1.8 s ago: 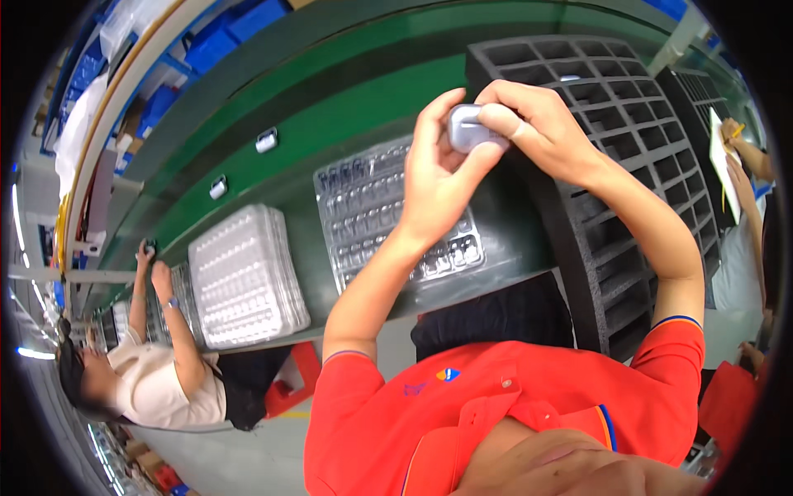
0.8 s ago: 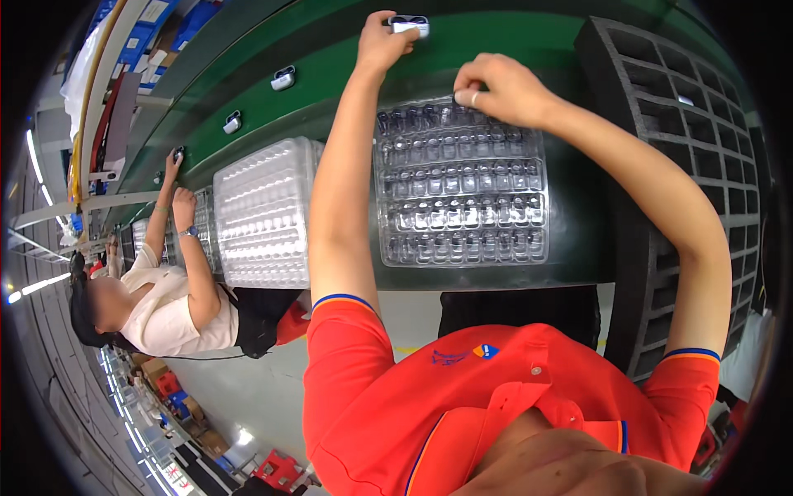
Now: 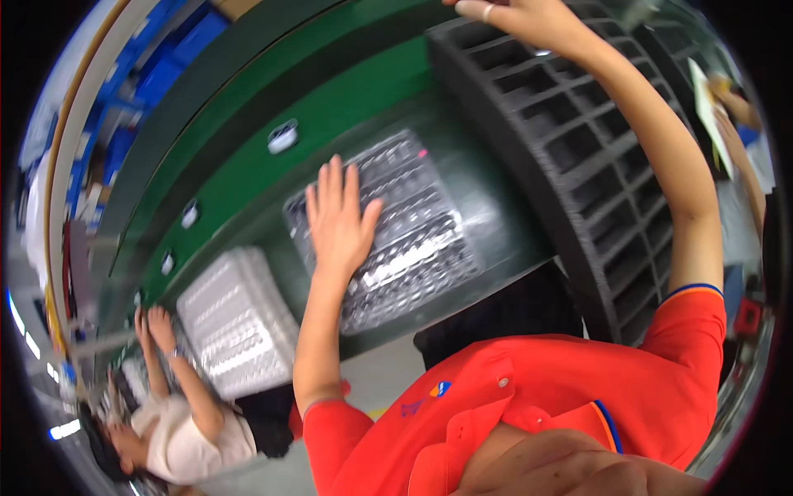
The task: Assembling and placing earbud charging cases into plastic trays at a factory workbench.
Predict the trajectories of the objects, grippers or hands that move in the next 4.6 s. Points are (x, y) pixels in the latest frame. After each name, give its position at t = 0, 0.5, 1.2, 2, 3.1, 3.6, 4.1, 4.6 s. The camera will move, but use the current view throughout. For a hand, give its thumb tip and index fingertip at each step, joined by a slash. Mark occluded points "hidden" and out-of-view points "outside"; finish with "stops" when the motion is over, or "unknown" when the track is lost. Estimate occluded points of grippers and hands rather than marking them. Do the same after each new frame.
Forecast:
silver-blue earbud charging case: (543, 52) (552, 62) (481, 126) (340, 133) (274, 176) stops
black foam grid tray: (582, 161) (582, 161) (582, 161) (582, 161) (582, 161) (582, 161) (625, 153) (619, 120)
left hand: (375, 201)/(349, 167) (364, 195)/(337, 159) (489, 153)/(437, 89) (372, 130)/(343, 86) (354, 183)/(347, 161) (361, 196)/(350, 170) (550, 160)/(504, 129) (547, 208)/(474, 151)
right hand: (464, 9)/(457, 2) (558, 72)/(539, 62) (491, 91)/(482, 90) (372, 104)/(372, 88) (374, 160)/(360, 155) (627, 193)/(620, 155) (671, 250)/(681, 219) (672, 247)/(679, 221)

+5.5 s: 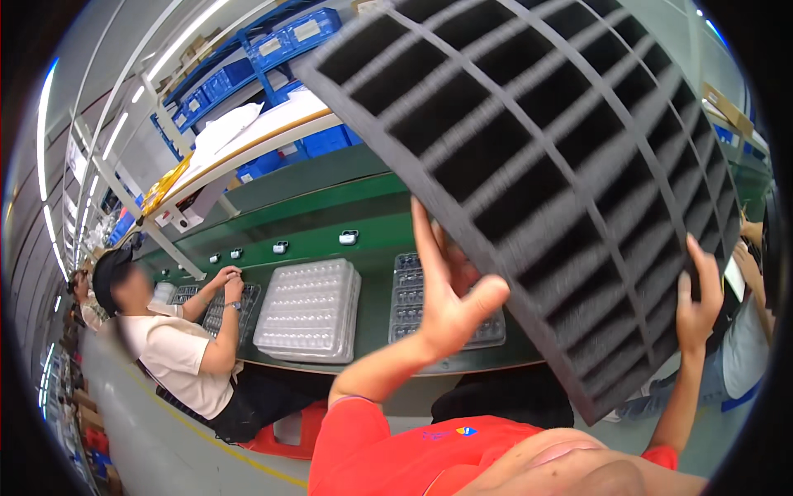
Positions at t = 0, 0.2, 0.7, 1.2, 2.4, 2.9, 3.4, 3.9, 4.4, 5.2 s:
silver-blue earbud charging case: hidden hidden hidden (583, 306) (601, 315) (584, 253) (482, 230) (404, 219) (405, 177) (407, 200)
silver-blue earbud charging case: hidden hidden hidden (605, 355) (614, 354) (635, 323) (517, 263) (463, 223) (448, 179) hidden
black foam grid tray: (558, 174) (501, 149) (338, 69) hidden hidden hidden hidden hidden hidden hidden
left hand: (502, 282)/(414, 195) (358, 130)/(322, 107) (254, 56)/(261, 69) (445, 262)/(460, 246) (592, 323)/(592, 308) (583, 258)/(586, 264) (495, 251)/(497, 235) (431, 256)/(423, 219) (421, 193)/(425, 163) (415, 205)/(415, 199)
right hand: (691, 279)/(691, 241) (647, 150)/(628, 104) (375, 8)/(386, 1) (660, 287)/(662, 278) (606, 380)/(622, 366) (647, 323)/(638, 322) (491, 280)/(513, 262) (445, 241)/(445, 221) (431, 186)/(434, 180) (435, 230)/(435, 226)

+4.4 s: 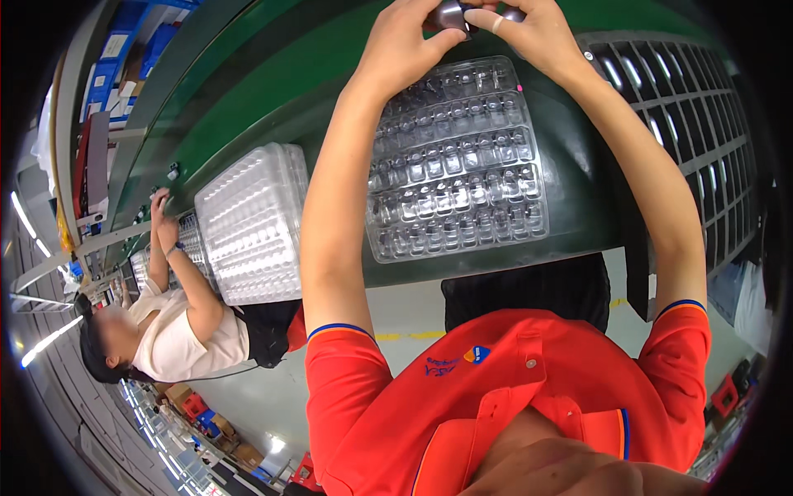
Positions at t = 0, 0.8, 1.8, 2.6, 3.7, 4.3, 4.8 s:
silver-blue earbud charging case: (449, 16) (395, 17) (290, 60) stops
silver-blue earbud charging case: (512, 15) hidden (559, 73) (550, 83) (489, 8) (458, 0) (349, 41)
left hand: (464, 32)/outside (403, 19)/(399, 9) (545, 88)/(530, 67) (548, 100)/(534, 69) (456, 6)/outside (470, 79)/(460, 74) (461, 74)/(454, 66)
right hand: (473, 17)/(472, 4) (471, 73)/(467, 64) (564, 93)/(552, 53) (571, 76)/(554, 62) (492, 15)/outside (465, 2)/outside (670, 112)/(668, 93)

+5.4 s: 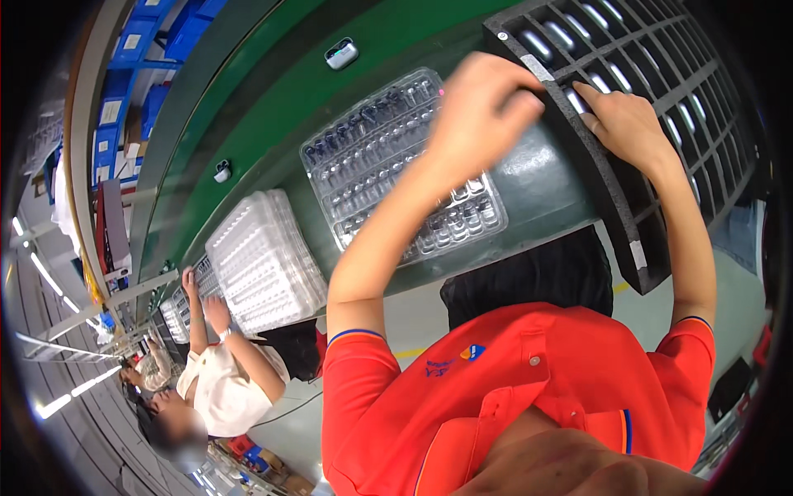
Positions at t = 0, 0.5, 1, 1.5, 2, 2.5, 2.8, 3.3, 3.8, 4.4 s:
silver-blue earbud charging case: (577, 102) (580, 101) (566, 89) (567, 87) (568, 87) (569, 85) (569, 85) (570, 86) (573, 88) (498, 113)
left hand: (524, 101)/(522, 80) (387, 80)/(391, 69) (396, 101)/(396, 89) (380, 97)/(378, 85) (409, 97)/(393, 90) (366, 91)/(362, 85) (375, 124)/(371, 118) (378, 132)/(377, 119) (383, 114)/(379, 99) (519, 126)/(491, 61)
right hand: (590, 113)/(580, 85) (583, 109)/(575, 83) (602, 113)/(593, 91) (607, 118)/(600, 93) (604, 117)/(597, 93) (599, 113)/(590, 88) (598, 113)/(589, 89) (597, 105)/(589, 79) (595, 103)/(587, 78) (538, 105)/(509, 76)

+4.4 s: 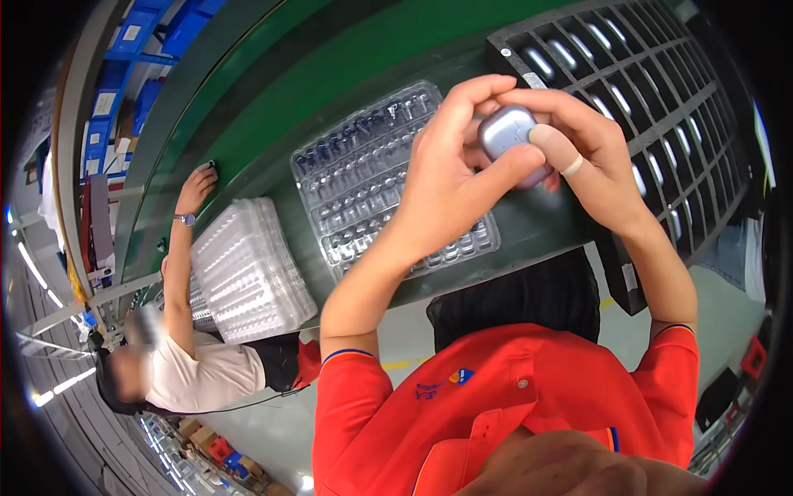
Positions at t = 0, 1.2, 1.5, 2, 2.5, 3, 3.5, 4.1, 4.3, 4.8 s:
silver-blue earbud charging case: (512, 140) (462, 176) (402, 101) (345, 51) (329, 61) (307, 87) stops
silver-blue earbud charging case: (638, 181) (638, 181) (638, 181) (638, 181) (638, 181) (638, 181) (638, 181) (631, 170) (644, 179) (540, 154)
left hand: (522, 149)/(497, 79) (499, 203)/(494, 134) (453, 130)/(430, 76) (368, 68)/(349, 32) (340, 63)/(325, 50) (377, 126)/(371, 126) (431, 148)/(420, 95) (596, 196)/(599, 166) (592, 168)/(604, 189) (552, 172)/(526, 102)
right hand: (543, 128)/(514, 96) (504, 177)/(510, 160) (442, 103)/(443, 87) (397, 38)/(401, 34) (420, 101)/(410, 94) (541, 61)/(528, 44) (658, 182)/(658, 169) (626, 188)/(634, 158) (640, 201)/(637, 172) (559, 172)/(545, 132)

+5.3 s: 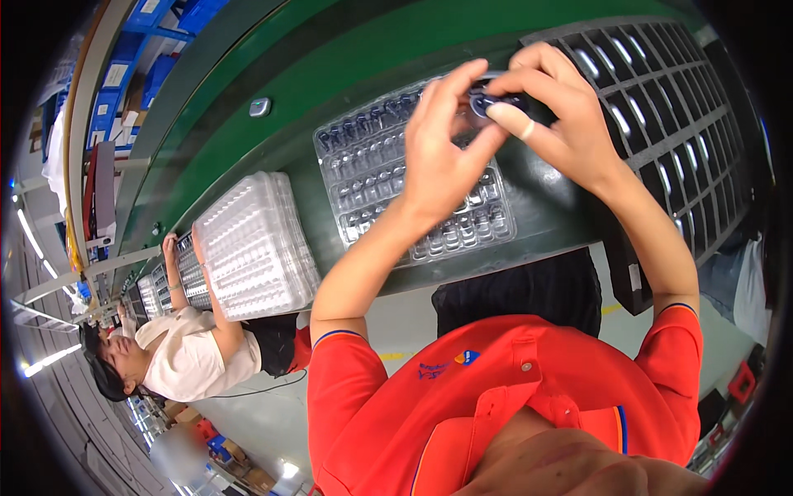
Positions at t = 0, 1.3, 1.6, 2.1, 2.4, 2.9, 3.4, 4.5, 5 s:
silver-blue earbud charging case: (493, 104) (353, 62) stops
silver-blue earbud charging case: hidden hidden hidden hidden hidden hidden (674, 256) (614, 165) (612, 200)
silver-blue earbud charging case: hidden hidden hidden hidden hidden hidden (694, 220) (647, 199) (651, 197)
black foam grid tray with white labels: (657, 130) (657, 130) (657, 130) (653, 118) (648, 129) (660, 155) (634, 149) (623, 116) (623, 116)
left hand: (500, 124)/(478, 63) (440, 95)/(433, 71) (420, 80)/(429, 71) (601, 210)/(590, 213) (608, 206)/(590, 209) (602, 220)/(595, 211) (513, 72)/(512, 62) (604, 198)/(610, 189) (609, 204)/(612, 187)
right hand: (502, 109)/(504, 85) (462, 82)/(441, 70) (594, 138)/(583, 115) (710, 227)/(708, 225) (706, 235)/(701, 225) (735, 243)/(723, 237) (669, 280)/(670, 263) (655, 206)/(650, 187) (663, 179)/(658, 174)

